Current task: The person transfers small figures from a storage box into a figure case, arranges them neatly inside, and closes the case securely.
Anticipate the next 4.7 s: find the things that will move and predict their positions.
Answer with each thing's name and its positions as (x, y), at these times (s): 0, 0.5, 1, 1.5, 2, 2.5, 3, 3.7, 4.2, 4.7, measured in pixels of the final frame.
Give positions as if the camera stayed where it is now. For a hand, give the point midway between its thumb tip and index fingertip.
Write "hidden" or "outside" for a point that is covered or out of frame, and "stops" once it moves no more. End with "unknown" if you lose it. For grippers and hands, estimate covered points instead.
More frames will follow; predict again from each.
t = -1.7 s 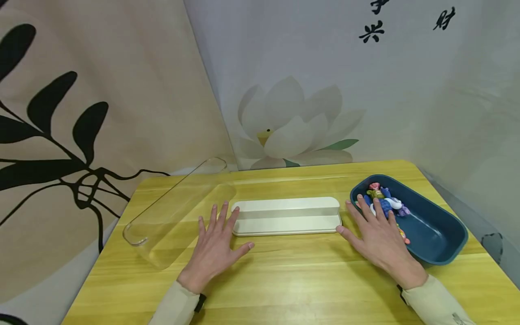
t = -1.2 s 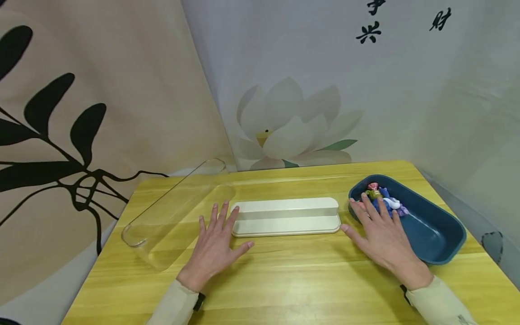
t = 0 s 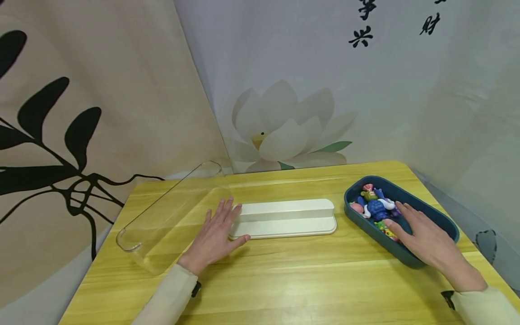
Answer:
pink and green figure: (388, 232) (388, 232) (387, 228) (388, 229) (401, 219) (353, 208) (300, 208) (260, 212) (246, 218) (241, 221)
right hand: (386, 212) (387, 220) (385, 231) (386, 233) (397, 219) (352, 207) (300, 208) (260, 207) (243, 215) (235, 217)

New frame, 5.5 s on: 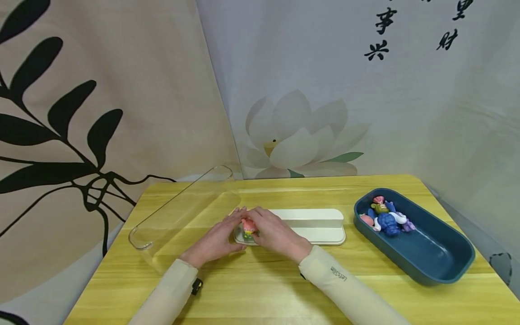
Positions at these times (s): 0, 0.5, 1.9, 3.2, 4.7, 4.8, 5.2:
right hand: (243, 225) (242, 227) (362, 207) (376, 202) (386, 216) (388, 219) (392, 232)

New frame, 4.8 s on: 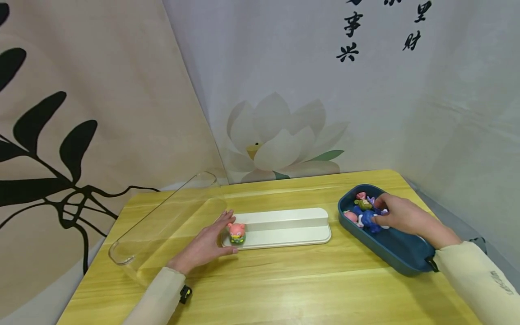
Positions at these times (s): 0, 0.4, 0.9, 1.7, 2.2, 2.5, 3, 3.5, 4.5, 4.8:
blue Stitch figure: (371, 219) (370, 227) (372, 224) (368, 222) (372, 217) (371, 212) (367, 207) (347, 210) (299, 220) (288, 224)
right hand: (368, 214) (373, 227) (368, 214) (361, 217) (362, 215) (362, 213) (359, 208) (339, 209) (293, 220) (279, 224)

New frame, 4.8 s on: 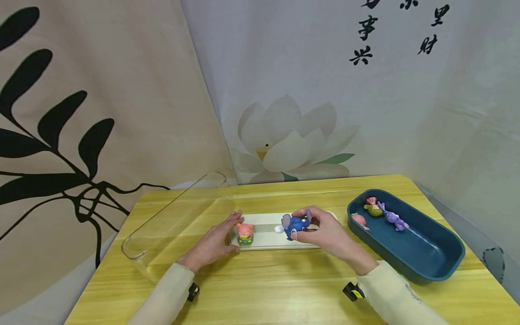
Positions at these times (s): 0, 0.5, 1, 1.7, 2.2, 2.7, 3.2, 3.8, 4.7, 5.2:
blue Stitch figure: (297, 226) (281, 227) (276, 232) (275, 234) (271, 232) stops
right hand: (288, 226) (273, 227) (270, 234) (268, 234) (264, 233) (266, 232) (267, 226) (316, 203) (383, 202) (385, 208)

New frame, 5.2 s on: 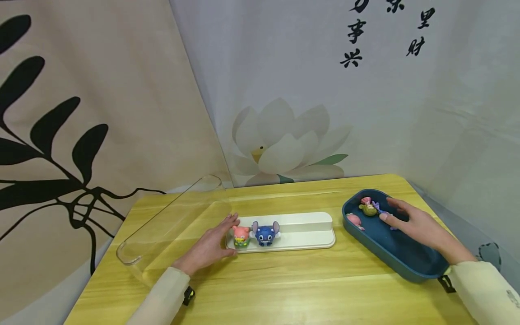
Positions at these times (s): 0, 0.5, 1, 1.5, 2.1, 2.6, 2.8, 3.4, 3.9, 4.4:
purple rabbit figure: (385, 215) (387, 217) (384, 227) (385, 230) (382, 231) (382, 231) (385, 227) (387, 214) (368, 210) (340, 208)
right hand: (379, 208) (377, 215) (377, 227) (378, 223) (374, 231) (375, 230) (378, 226) (380, 215) (362, 208) (337, 207)

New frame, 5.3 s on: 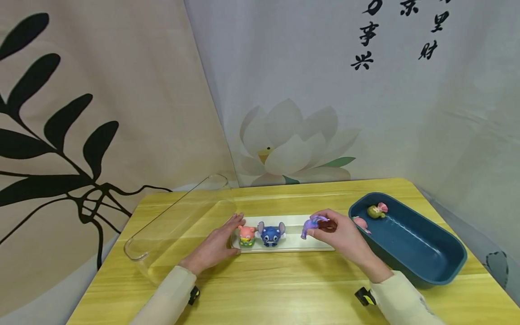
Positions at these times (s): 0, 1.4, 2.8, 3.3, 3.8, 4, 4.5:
purple rabbit figure: (312, 226) (296, 233) stops
right hand: (305, 225) (289, 232) (293, 228) (321, 212) (347, 209) (355, 209) (363, 214)

